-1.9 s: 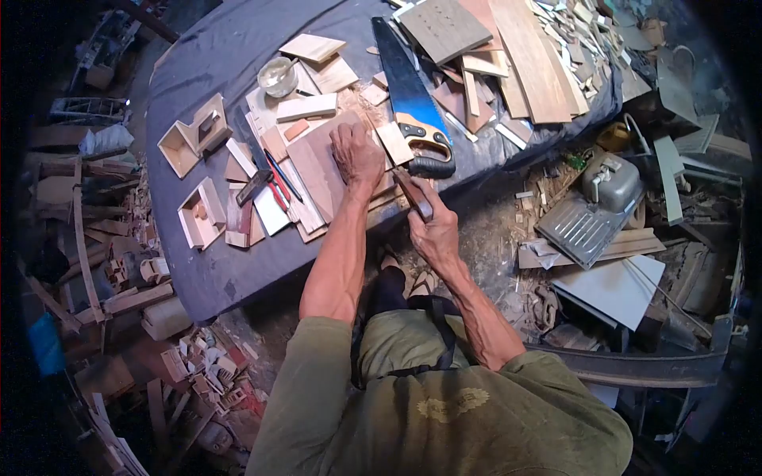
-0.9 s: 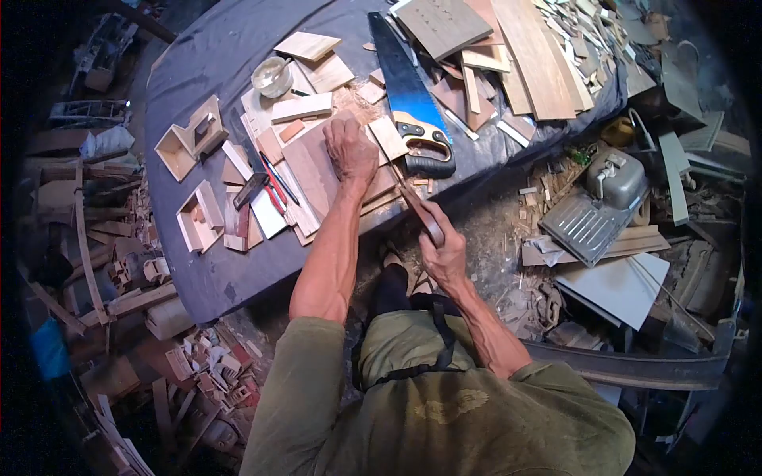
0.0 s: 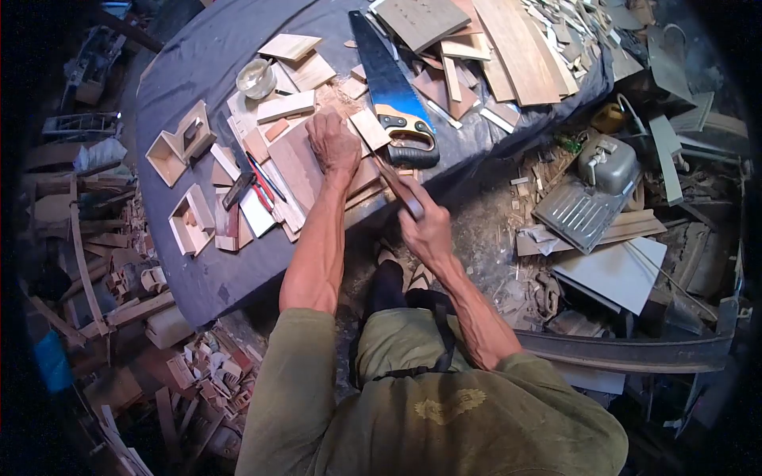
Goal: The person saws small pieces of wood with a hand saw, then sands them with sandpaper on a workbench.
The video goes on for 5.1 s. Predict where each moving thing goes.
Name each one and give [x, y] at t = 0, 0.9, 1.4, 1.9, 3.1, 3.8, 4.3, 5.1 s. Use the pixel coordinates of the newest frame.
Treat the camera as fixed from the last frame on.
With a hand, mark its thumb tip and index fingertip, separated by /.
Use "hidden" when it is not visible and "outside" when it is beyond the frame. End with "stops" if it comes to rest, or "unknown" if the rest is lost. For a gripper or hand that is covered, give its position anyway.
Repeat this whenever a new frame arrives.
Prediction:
small hand saw with brown wooden handle: [392, 180] [398, 191] [380, 171] [382, 168] [402, 199] [394, 188] [395, 187] [394, 180]
right hand: [403, 207]/[405, 173] [414, 226]/[415, 194] [391, 199]/[393, 168] [390, 195]/[393, 165] [412, 224]/[414, 191] [404, 219]/[406, 184] [407, 218]/[409, 184] [408, 207]/[408, 173]

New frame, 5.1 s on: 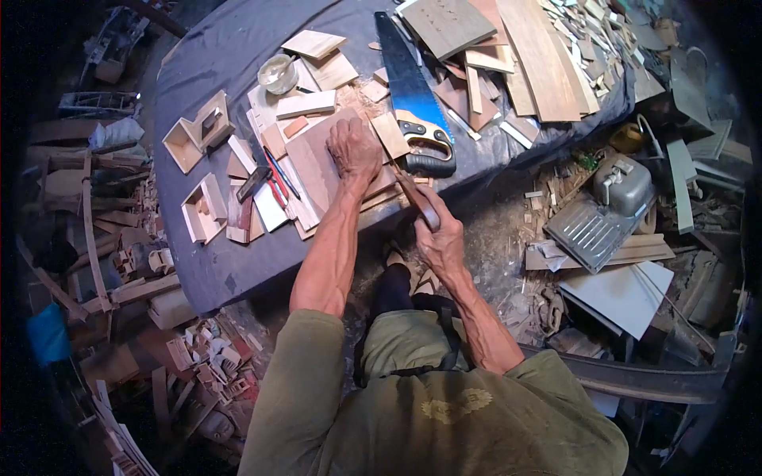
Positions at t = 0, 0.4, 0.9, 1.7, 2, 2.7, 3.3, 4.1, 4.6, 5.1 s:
small hand saw with brown wooden handle: [408, 189] [411, 191] [409, 187] [422, 210] [418, 207] [407, 185] [411, 196] [411, 192] [416, 205] [405, 180]
left hand: [365, 127]/[361, 127] [366, 125]/[360, 127] [375, 145]/[363, 131] [379, 165]/[364, 135] [382, 167]/[368, 138] stops
right hand: [420, 217]/[424, 183] [426, 212]/[430, 180] [417, 218]/[418, 186] [435, 245]/[439, 213] [424, 231]/[433, 207] [413, 208]/[419, 185] [420, 223]/[427, 201] [418, 209]/[423, 189] [432, 221]/[434, 204] [409, 202]/[414, 185]

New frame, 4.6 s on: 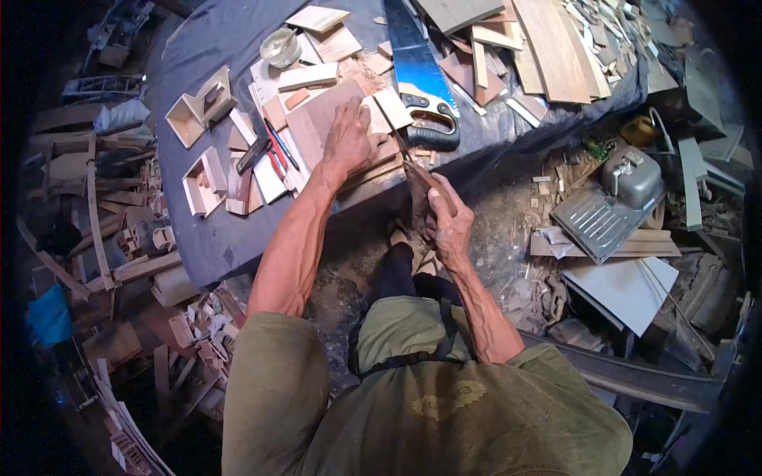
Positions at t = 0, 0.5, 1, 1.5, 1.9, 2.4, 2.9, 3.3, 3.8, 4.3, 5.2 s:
small hand saw with brown wooden handle: [416, 176] [405, 150] [415, 166] [420, 179] [417, 183] [411, 168] [413, 167] [404, 147] [409, 158] [415, 165] [414, 162]
right hand: [432, 194]/[435, 176] [408, 173]/[414, 155] [422, 187]/[428, 167] [427, 202]/[434, 182] [422, 210]/[431, 187] [418, 186]/[426, 165] [420, 186]/[426, 167] [412, 171]/[418, 154] [415, 178]/[423, 158] [427, 171]/[429, 155] [426, 176]/[429, 159]

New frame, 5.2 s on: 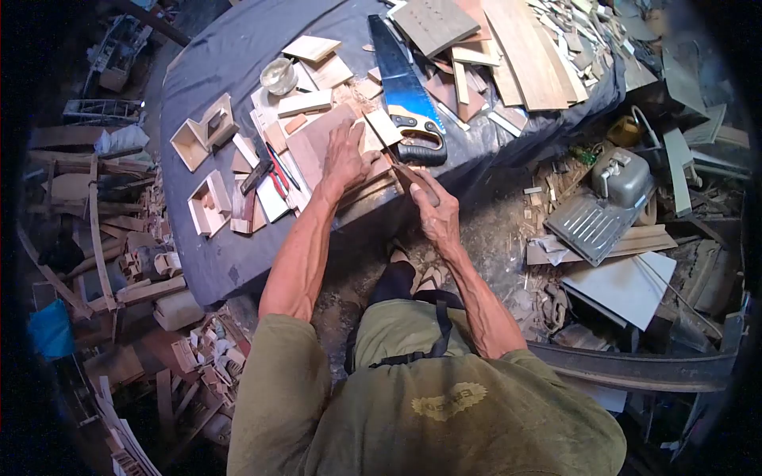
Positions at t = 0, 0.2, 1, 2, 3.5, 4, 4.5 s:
small hand saw with brown wooden handle: [405, 175] [400, 174] [417, 192] [443, 192] [408, 160] [404, 173] [404, 177]
left hand: [376, 153]/[361, 126] [371, 151]/[354, 118] [342, 158]/[354, 139] [367, 159]/[345, 121] [374, 153]/[358, 118] [364, 127]/[357, 123] [365, 123]/[357, 124]
right hand: [415, 187]/[418, 172] [408, 192]/[413, 173] [437, 220]/[440, 199] [443, 219]/[457, 194] [418, 184]/[424, 168] [414, 194]/[422, 178] [414, 201]/[420, 181]

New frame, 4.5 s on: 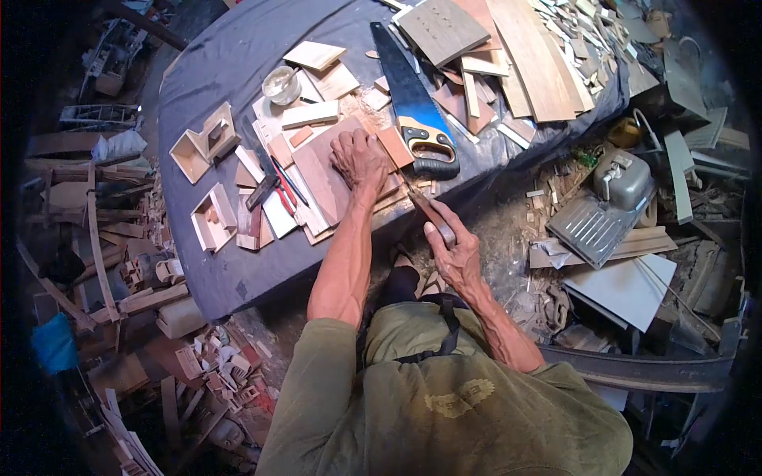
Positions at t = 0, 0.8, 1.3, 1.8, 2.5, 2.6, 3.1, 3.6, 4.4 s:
small hand saw with brown wooden handle: [419, 199] [411, 192] [404, 182] [404, 181] [413, 204] [407, 191] [420, 213] [451, 191] [406, 156]
left hand: [375, 138]/[366, 139] [372, 140]/[367, 140] [371, 139]/[368, 138] [372, 141]/[369, 140] [371, 139]/[368, 138] [372, 140]/[370, 139] [369, 143]/[368, 137] [382, 139]/[376, 124] [363, 161]/[335, 92]
right hand: [429, 225]/[435, 203] [419, 215]/[424, 190] [413, 200]/[415, 183] [411, 202]/[415, 185] [423, 232]/[429, 211] [415, 214]/[418, 195] [433, 242]/[436, 225] [464, 223]/[466, 206] [390, 153]/[399, 141]

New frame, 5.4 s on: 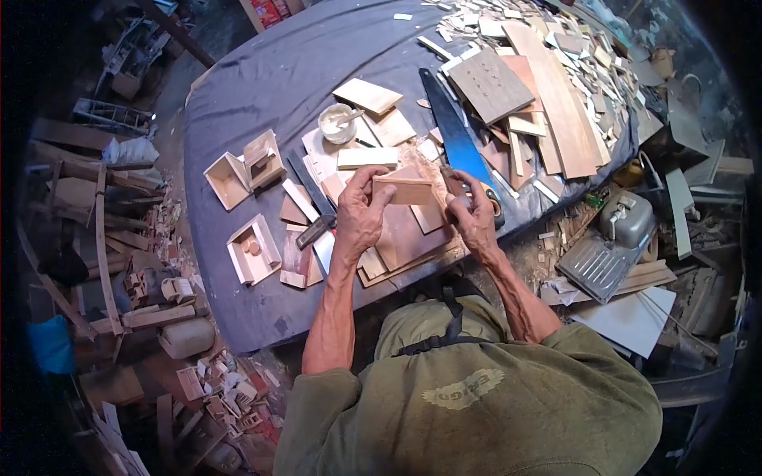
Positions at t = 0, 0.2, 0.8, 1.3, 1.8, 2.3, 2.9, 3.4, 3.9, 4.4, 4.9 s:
small hand saw with brown wooden handle: [450, 181] [445, 179] [435, 156] [446, 169] stops
small plywood piece with pale and orange faces: [402, 190] [392, 193] [389, 204] [392, 207] [409, 207] [414, 217] [415, 216] [368, 218] [393, 174] [412, 157] [396, 186]
reddish sandpaper block: [295, 257] [295, 257] [295, 257] [295, 257] [295, 257] [294, 247] [287, 277] [356, 198] [382, 189] [376, 197] [381, 183]
left hand: [393, 188]/[389, 172] [385, 188]/[371, 174] [377, 202]/[372, 202] [382, 212]/[391, 203] [362, 237]/[354, 230] [312, 255]/[285, 253] [290, 279]/[278, 269] [337, 206]/[355, 192] [372, 189]/[384, 173] [361, 196]/[383, 192] [369, 183]/[385, 171]
right hand: [448, 197]/[451, 175] [441, 196]/[450, 165] [427, 182]/[426, 168] [395, 192]/[384, 192] [403, 190]/[396, 201] [401, 204]/[400, 218] [407, 207]/[404, 212] [368, 204]/[371, 189] [395, 172]/[399, 164] [424, 134]/[411, 134] [402, 164]/[397, 164]

